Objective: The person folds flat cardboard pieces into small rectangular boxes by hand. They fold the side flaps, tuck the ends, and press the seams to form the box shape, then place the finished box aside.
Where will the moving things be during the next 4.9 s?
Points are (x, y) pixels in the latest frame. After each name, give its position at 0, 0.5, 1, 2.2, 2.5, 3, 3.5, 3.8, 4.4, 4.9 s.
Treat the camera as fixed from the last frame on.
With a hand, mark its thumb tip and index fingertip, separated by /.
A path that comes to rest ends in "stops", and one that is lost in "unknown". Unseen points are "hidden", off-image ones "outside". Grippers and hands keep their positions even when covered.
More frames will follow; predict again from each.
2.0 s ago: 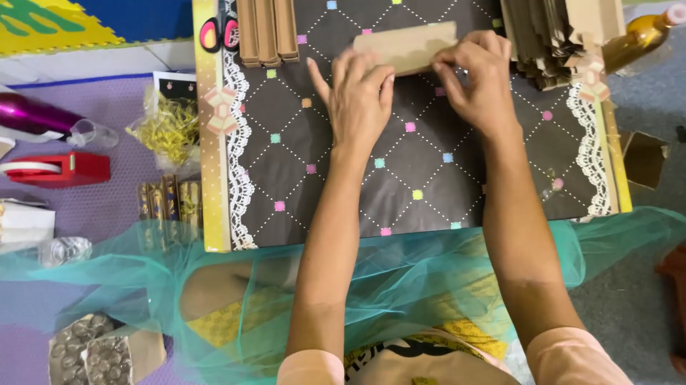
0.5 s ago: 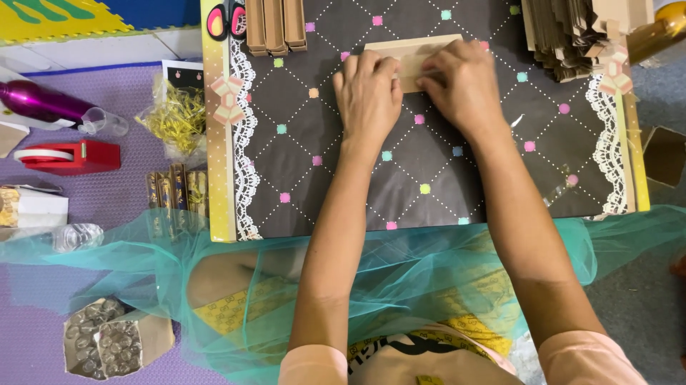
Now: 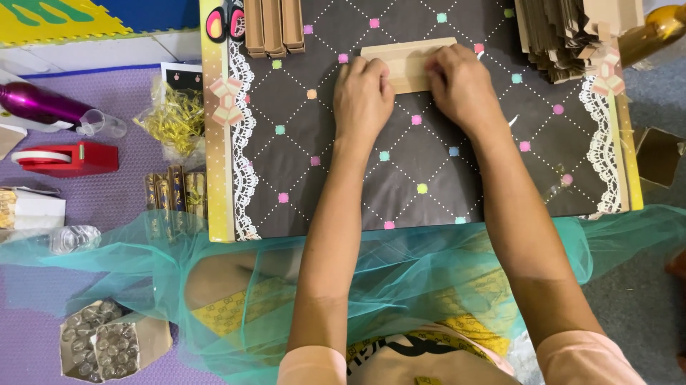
narrow brown cardboard box: (409, 66) (411, 67) (410, 75) (409, 70) (407, 68) (411, 79) stops
left hand: (382, 83)/(382, 80) (375, 81)/(367, 35) (400, 81)/(402, 63) (408, 87)/(396, 52) (403, 83)/(402, 76) (401, 86)/(399, 92) (405, 91)/(403, 96) (402, 85)/(404, 83) (398, 87)/(402, 85) (401, 104)/(410, 67)
right hand: (435, 71)/(432, 67) (421, 80)/(450, 20) (415, 78)/(406, 65) (418, 88)/(417, 59) (421, 78)/(418, 66) (419, 75)/(423, 73) (429, 76)/(431, 71) (426, 78)/(429, 70) (420, 84)/(420, 80) (437, 61)/(444, 44)

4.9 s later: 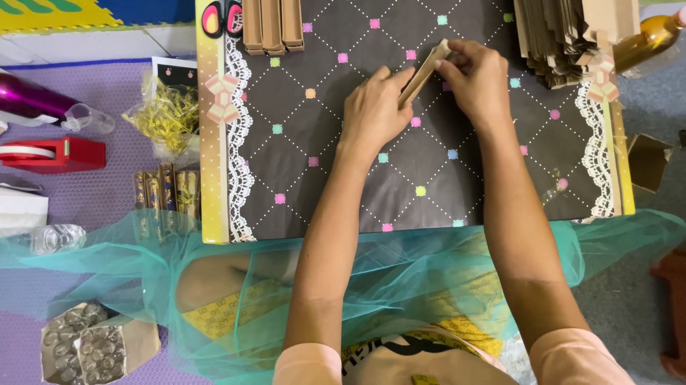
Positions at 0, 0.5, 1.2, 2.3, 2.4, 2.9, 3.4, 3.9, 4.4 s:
narrow brown cardboard box: (413, 86) (414, 106) (417, 121) (418, 122) (418, 124) stops
left hand: (402, 105)/(412, 69) (412, 95)/(407, 101) (409, 98)/(416, 64) (415, 102)/(399, 51) (413, 101)/(407, 62) (413, 105)/(416, 71) (414, 105)/(411, 70) stops
right hand: (438, 64)/(445, 46) (426, 72)/(430, 51) (424, 76)/(417, 70) (421, 79)/(422, 72) (421, 79)/(423, 73) (414, 76)/(422, 72) (415, 79)/(412, 75) (427, 79)/(415, 76) (427, 80)/(414, 77)

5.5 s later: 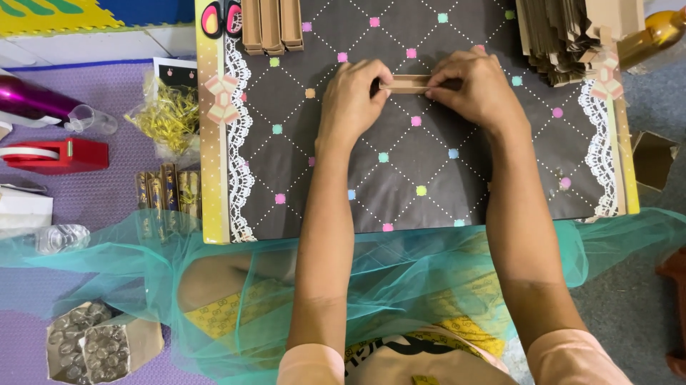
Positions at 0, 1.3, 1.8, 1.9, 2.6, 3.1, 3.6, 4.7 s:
narrow brown cardboard box: (413, 84) (412, 99) (419, 114) (420, 118) (419, 124) (419, 128) (419, 128) (409, 120)
left hand: (384, 91)/(385, 85) (414, 89)/(411, 94) (411, 98)/(416, 65) (409, 99)/(413, 73) (414, 102)/(416, 74) (414, 105)/(416, 78) (415, 107)/(413, 75) (390, 86)/(404, 68)
right hand: (429, 94)/(429, 89) (426, 71)/(428, 72) (422, 88)/(413, 66) (422, 91)/(413, 73) (421, 82)/(420, 70) (416, 80)/(421, 80) (421, 83)/(418, 84) (409, 92)/(413, 67)

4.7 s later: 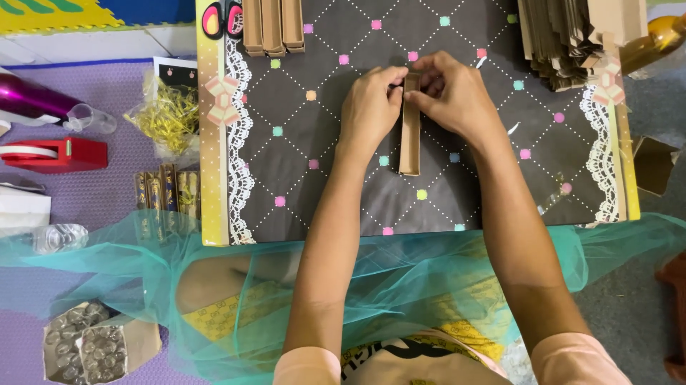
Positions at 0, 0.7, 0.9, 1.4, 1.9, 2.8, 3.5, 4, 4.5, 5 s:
narrow brown cardboard box: (411, 124) (412, 91) (412, 85) (414, 86) (411, 87) (409, 50) (409, 81) (405, 82) (389, 62) (415, 46)
left hand: (392, 90)/(406, 72) (398, 98)/(400, 87) (389, 91)/(392, 92) (396, 92)/(399, 90) (407, 95)/(406, 92) (398, 82)/(397, 84) (401, 93)/(403, 89) (396, 93)/(399, 92) (395, 92)/(402, 93) (393, 94)/(403, 87)
right hand: (412, 96)/(415, 71) (417, 102)/(415, 86) (425, 96)/(426, 89) (428, 93)/(431, 87) (420, 96)/(424, 92) (429, 106)/(417, 92) (415, 88)/(418, 84) (419, 93)/(427, 87) (417, 113)/(417, 99) (421, 106)/(421, 90)

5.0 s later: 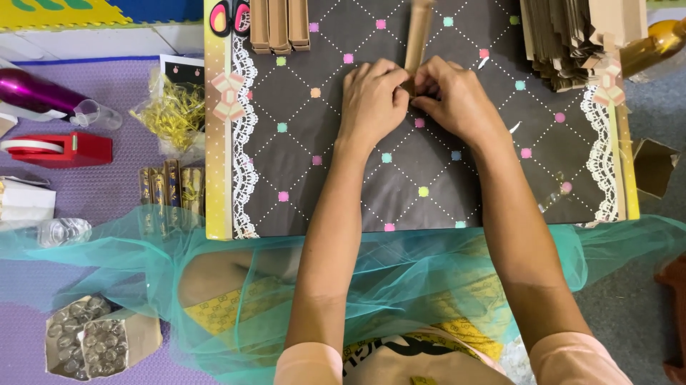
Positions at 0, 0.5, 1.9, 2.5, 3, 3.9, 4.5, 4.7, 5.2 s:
narrow brown cardboard box: (416, 45) (420, 76) (396, 63) (434, 62) (415, 80) (388, 75) (421, 46) (434, 63) (415, 80)
left hand: (394, 92)/(404, 85) (394, 94)/(397, 93) (395, 88)/(405, 79) (407, 94)/(407, 93) (397, 88)/(401, 86) (399, 93)/(405, 96) (414, 97)/(407, 88) (402, 97)/(403, 94) (396, 90)/(400, 85)
right hand: (422, 104)/(421, 88) (430, 82)/(430, 72) (421, 107)/(421, 102) (428, 88)/(423, 81) (426, 89)/(429, 80) (422, 107)/(421, 99) (430, 97)/(424, 85) (430, 90)/(425, 79) (425, 85)/(429, 80)

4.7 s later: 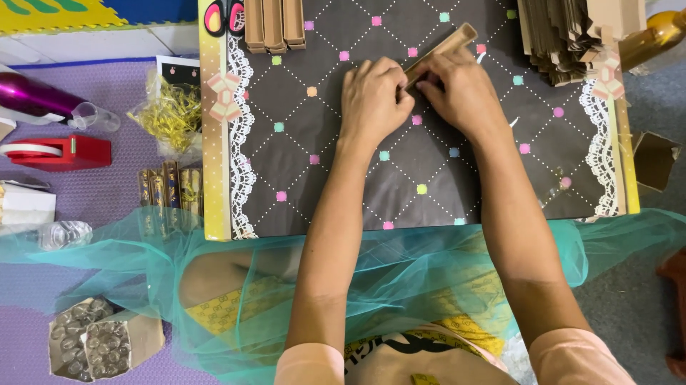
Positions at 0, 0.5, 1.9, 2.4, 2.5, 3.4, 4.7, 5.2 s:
narrow brown cardboard box: (431, 60) (412, 77) (387, 58) (431, 43) (432, 49) (406, 79) (425, 40) (415, 77)
left hand: (399, 94)/(401, 91) (393, 88)/(397, 82) (399, 89)/(404, 86) (410, 95)/(405, 79) (404, 94)/(407, 84) (400, 91)/(402, 93) (413, 90)/(402, 84) (398, 89)/(400, 85)
right hand: (427, 87)/(422, 76) (422, 82)/(427, 77) (426, 102)/(416, 91) (428, 96)/(415, 74) (426, 94)/(414, 77) (420, 91)/(425, 81) (431, 95)/(416, 75) (425, 80)/(429, 74)

